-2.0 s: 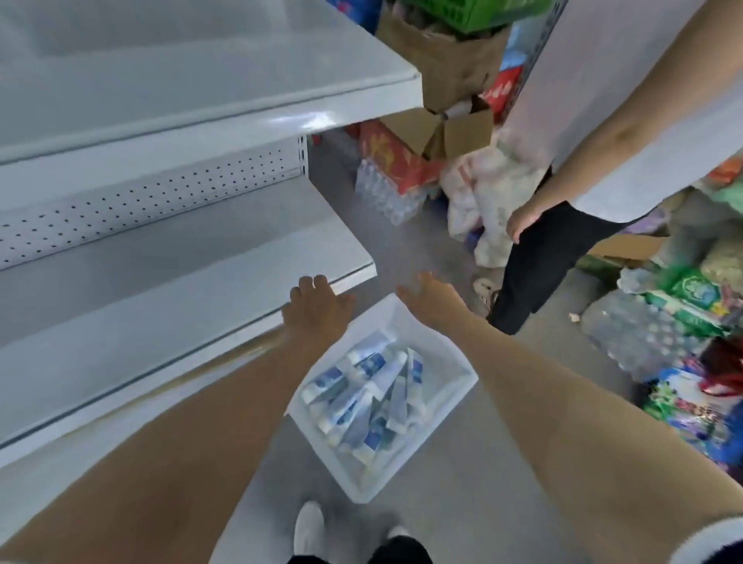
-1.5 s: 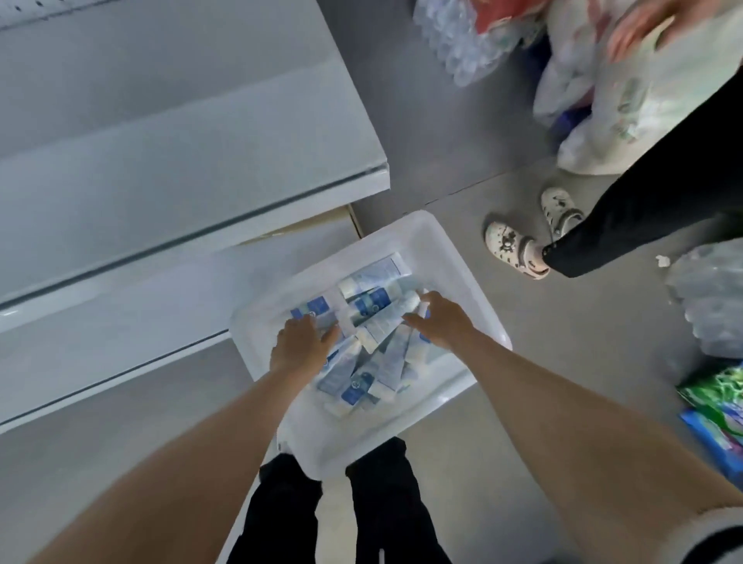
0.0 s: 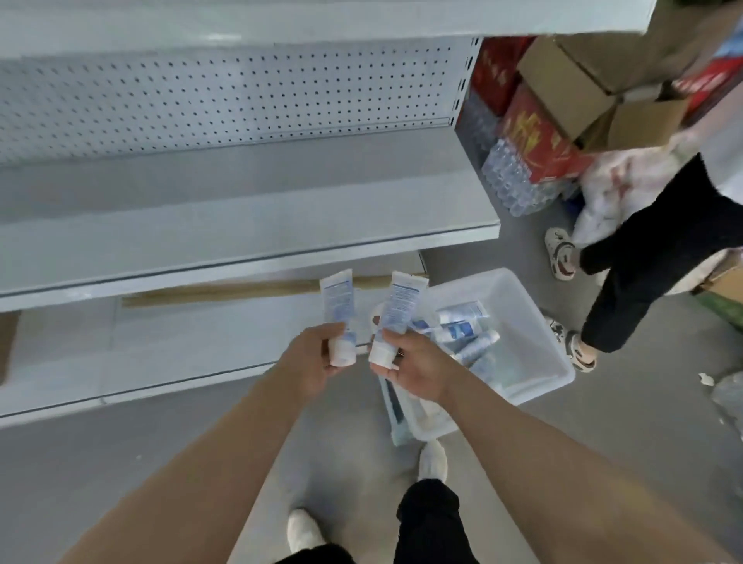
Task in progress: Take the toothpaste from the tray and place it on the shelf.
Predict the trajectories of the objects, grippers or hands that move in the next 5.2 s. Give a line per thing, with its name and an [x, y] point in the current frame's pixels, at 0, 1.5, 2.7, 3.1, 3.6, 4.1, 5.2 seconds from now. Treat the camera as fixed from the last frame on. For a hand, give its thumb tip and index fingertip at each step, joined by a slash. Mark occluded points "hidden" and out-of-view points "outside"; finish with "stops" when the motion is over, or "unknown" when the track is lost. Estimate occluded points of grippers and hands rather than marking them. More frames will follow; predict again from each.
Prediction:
white and blue toothpaste tube: [339, 316] outside outside outside outside outside outside
white and blue toothpaste tube: [397, 319] outside outside outside outside outside outside
left hand: [346, 330]/[350, 329] outside outside outside outside outside [540, 36]/[492, 10]
right hand: [376, 336]/[374, 325] outside outside outside outside outside [638, 50]/[688, 36]

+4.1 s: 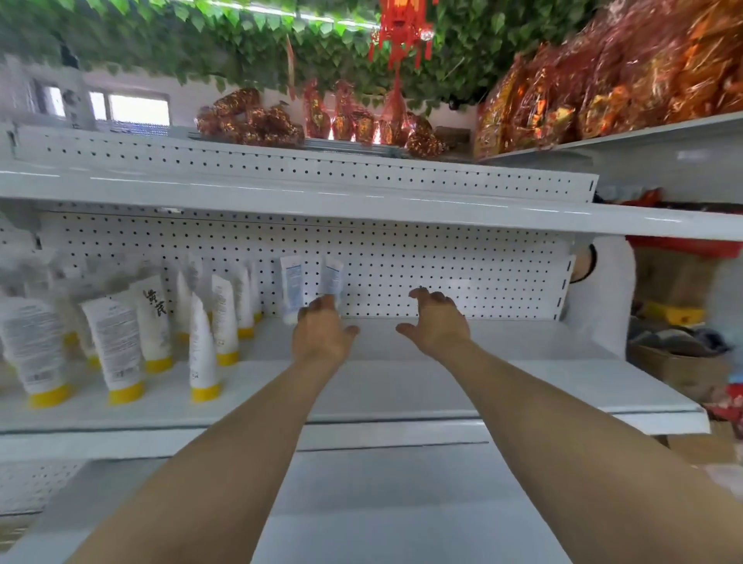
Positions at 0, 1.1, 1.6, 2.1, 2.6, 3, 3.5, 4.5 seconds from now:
white and blue toothpaste tube: hidden outside outside outside outside outside outside [300, 345]
white and blue toothpaste tube: hidden hidden outside outside outside outside outside [380, 338]
left hand: [355, 325]/[330, 302] [694, 492]/[633, 453] outside outside outside outside outside [310, 367]/[310, 350]
right hand: [398, 323]/[414, 293] outside outside outside outside outside outside [365, 358]/[367, 351]

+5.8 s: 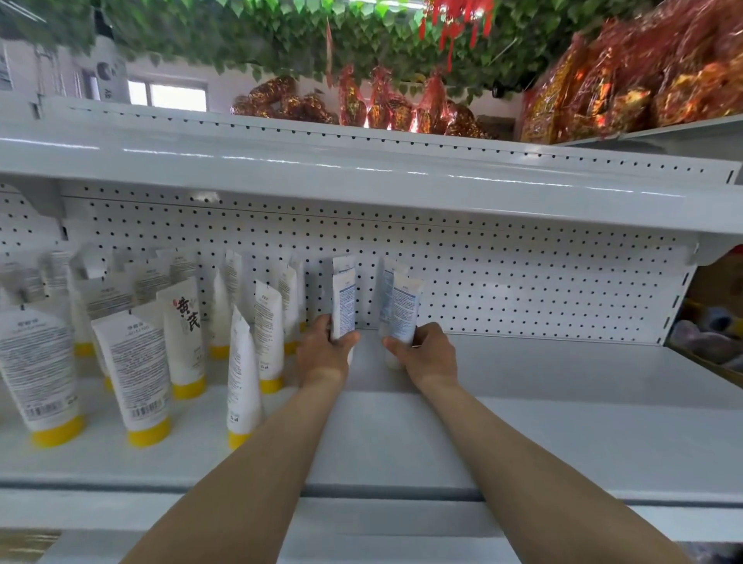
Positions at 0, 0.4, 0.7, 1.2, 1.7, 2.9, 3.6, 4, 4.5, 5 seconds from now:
left hand: [356, 333]/[342, 324] [358, 332]/[344, 321] [357, 330]/[342, 316] [355, 329]/[341, 314] [381, 367]/[342, 335] outside outside outside outside outside
right hand: [388, 339]/[412, 342] [387, 337]/[412, 340] [387, 336]/[411, 341] [389, 336]/[412, 340] [420, 361]/[448, 332] outside outside outside outside outside

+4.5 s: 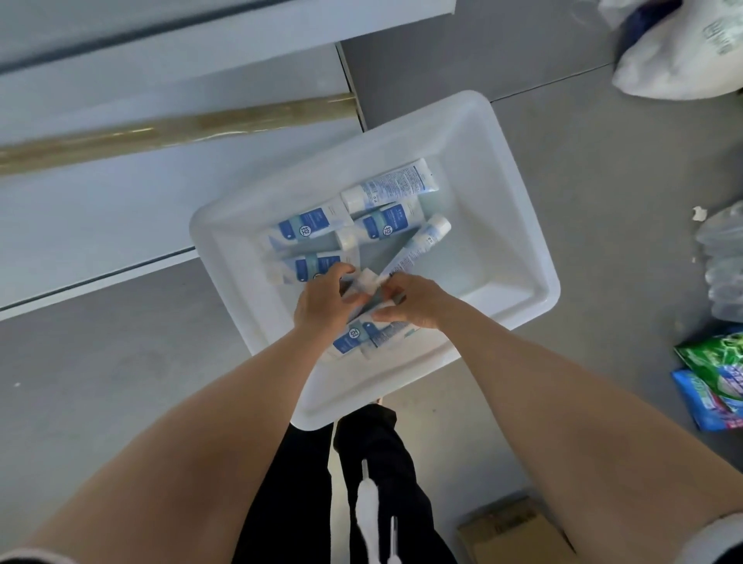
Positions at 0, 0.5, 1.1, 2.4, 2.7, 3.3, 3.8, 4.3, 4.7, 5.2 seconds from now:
white and blue toothpaste tube: [358, 288] [353, 294] [306, 321] hidden hidden hidden hidden hidden hidden hidden
white and blue toothpaste tube: [354, 336] [366, 345] [424, 332] hidden hidden hidden hidden hidden hidden hidden
left hand: [369, 291]/[355, 274] [362, 306]/[348, 277] [290, 314]/[246, 284] unknown
right hand: [372, 318]/[383, 300] [379, 345]/[393, 331] [426, 375]/[418, 357] unknown

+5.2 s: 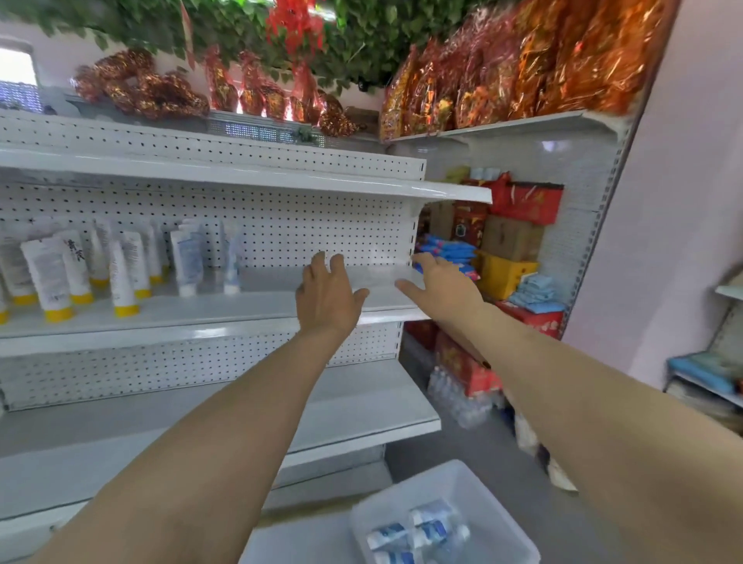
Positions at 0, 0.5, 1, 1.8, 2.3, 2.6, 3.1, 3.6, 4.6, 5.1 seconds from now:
white and blue toothpaste tube: [397, 557] [397, 557] [397, 557] [408, 557] outside [419, 529] [365, 464] [252, 331] [184, 272] [186, 270]
white and blue toothpaste tube: hidden hidden hidden outside outside [461, 542] [403, 484] [313, 351] [286, 253] [281, 253]
left hand: [364, 285]/[338, 256] [447, 336]/[424, 321] [430, 428]/[414, 420] outside/[389, 550] outside [423, 531]/[420, 546] [370, 462]/[374, 479] [261, 355]/[263, 343] [200, 295]/[183, 289] [201, 293]/[183, 283]
right hand: [399, 280]/[415, 257] [495, 337]/[510, 327] [468, 432]/[481, 432] outside outside [460, 542]/[470, 555] [402, 487]/[406, 497] [305, 372]/[306, 358] [276, 263]/[287, 258] [272, 262]/[283, 259]

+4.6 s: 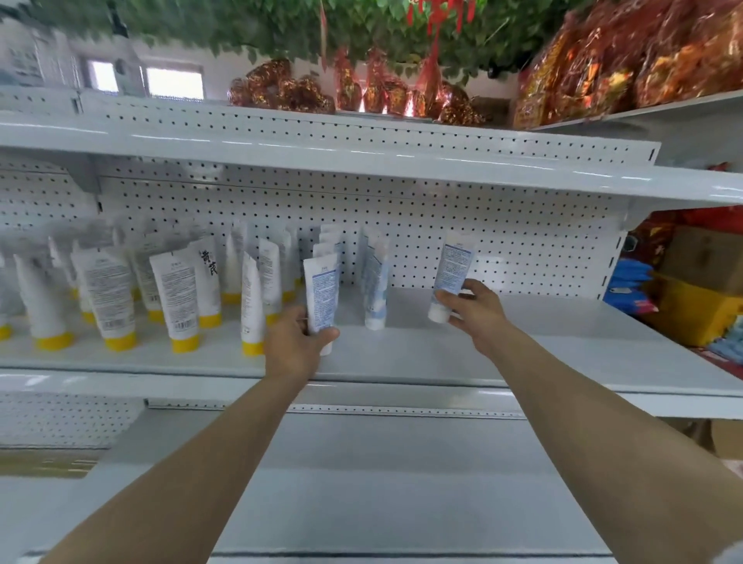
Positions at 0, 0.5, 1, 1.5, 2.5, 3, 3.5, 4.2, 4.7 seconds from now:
white and blue toothpaste tube: [450, 279] [430, 273] [417, 262] [414, 261] stops
left hand: [338, 334]/[318, 321] [340, 330]/[319, 315] [342, 329]/[319, 311] [340, 331]/[319, 315] [340, 330]/[313, 309] [341, 333]/[313, 320] [341, 335]/[313, 321] [336, 366]/[297, 328] [506, 377]/[459, 315]
right hand: [436, 294]/[447, 285] [418, 285]/[429, 280] [410, 275]/[421, 271] [408, 274]/[419, 270] [404, 275]/[414, 280] [410, 275]/[413, 288] [366, 299]/[387, 295] [409, 341]/[444, 323] [628, 390]/[663, 335]

